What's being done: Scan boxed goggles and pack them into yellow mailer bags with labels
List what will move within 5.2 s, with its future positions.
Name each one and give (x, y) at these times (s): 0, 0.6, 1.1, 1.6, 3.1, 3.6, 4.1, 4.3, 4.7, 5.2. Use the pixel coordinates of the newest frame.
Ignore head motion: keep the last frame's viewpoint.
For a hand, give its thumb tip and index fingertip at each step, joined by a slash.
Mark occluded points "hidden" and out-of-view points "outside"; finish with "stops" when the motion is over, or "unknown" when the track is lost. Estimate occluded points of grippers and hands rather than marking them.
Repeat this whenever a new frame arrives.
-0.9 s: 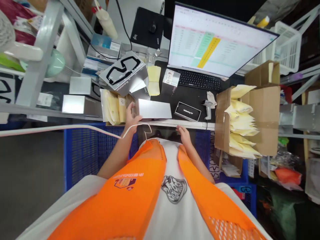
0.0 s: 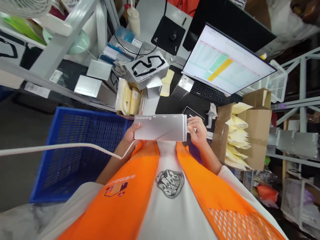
silver box sleeve with goggles print: (160, 127) (182, 123) (194, 124) (198, 135) (171, 126) (161, 124) (153, 94) (159, 101) (158, 101) (149, 101)
silver inner box tray: (185, 128) (212, 128) (220, 127) (229, 141) (199, 139) (195, 136) (206, 131) (207, 137) (197, 135) (178, 110)
left hand: (142, 123)/(146, 113) (161, 134)/(157, 101) (182, 137)/(189, 114) (182, 141)/(199, 117) (155, 130)/(167, 95) (133, 128)/(163, 107) (153, 108)/(158, 73) (163, 111)/(167, 93) (160, 111)/(164, 102) (157, 109)/(156, 103)

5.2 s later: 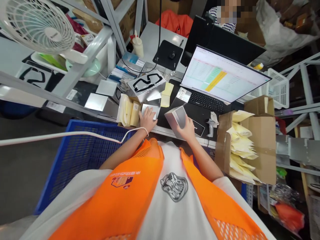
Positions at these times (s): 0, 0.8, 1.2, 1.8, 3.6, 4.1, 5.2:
silver inner box tray: (177, 120) (169, 116) (170, 116) (177, 119) stops
silver inner box tray: (198, 129) (192, 125) (193, 126) (204, 128) hidden (197, 126) (201, 127)
black goggles case: (198, 128) (192, 125) (193, 125) (204, 127) (202, 137) (201, 136) (194, 131)
left hand: (157, 119)/(156, 114) (164, 125)/(165, 123) (170, 128)/(169, 130) (190, 123)/(185, 119) (196, 144)/(195, 132) (197, 144)/(193, 132) (190, 141)/(183, 126)
right hand: (177, 126)/(185, 114) (190, 130)/(190, 127) (200, 133)/(200, 133) (210, 130)/(209, 125) unknown

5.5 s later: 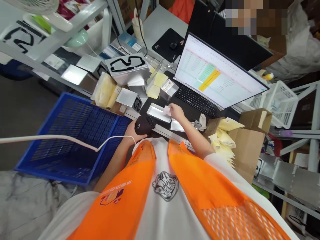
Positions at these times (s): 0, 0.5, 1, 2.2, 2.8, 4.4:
silver box sleeve with goggles print: (129, 99) (129, 99) (129, 99) (131, 99) (145, 105) (153, 112)
silver inner box tray: (159, 113) (159, 113) (162, 114) (157, 125) (178, 126) hidden
black goggles case: (145, 125) (139, 125) (163, 113) (156, 123) (186, 131) hidden
left hand: (146, 135)/(139, 119) (139, 133)/(134, 118) (158, 116)/(166, 107) (136, 108)/(139, 96) (125, 104)/(130, 81) (148, 119)/(157, 105)
right hand: (172, 109)/(169, 106) (168, 114)/(166, 111) (174, 137)/(173, 135) (165, 125)/(165, 123) (188, 136)/(183, 131) (169, 126)/(166, 126)

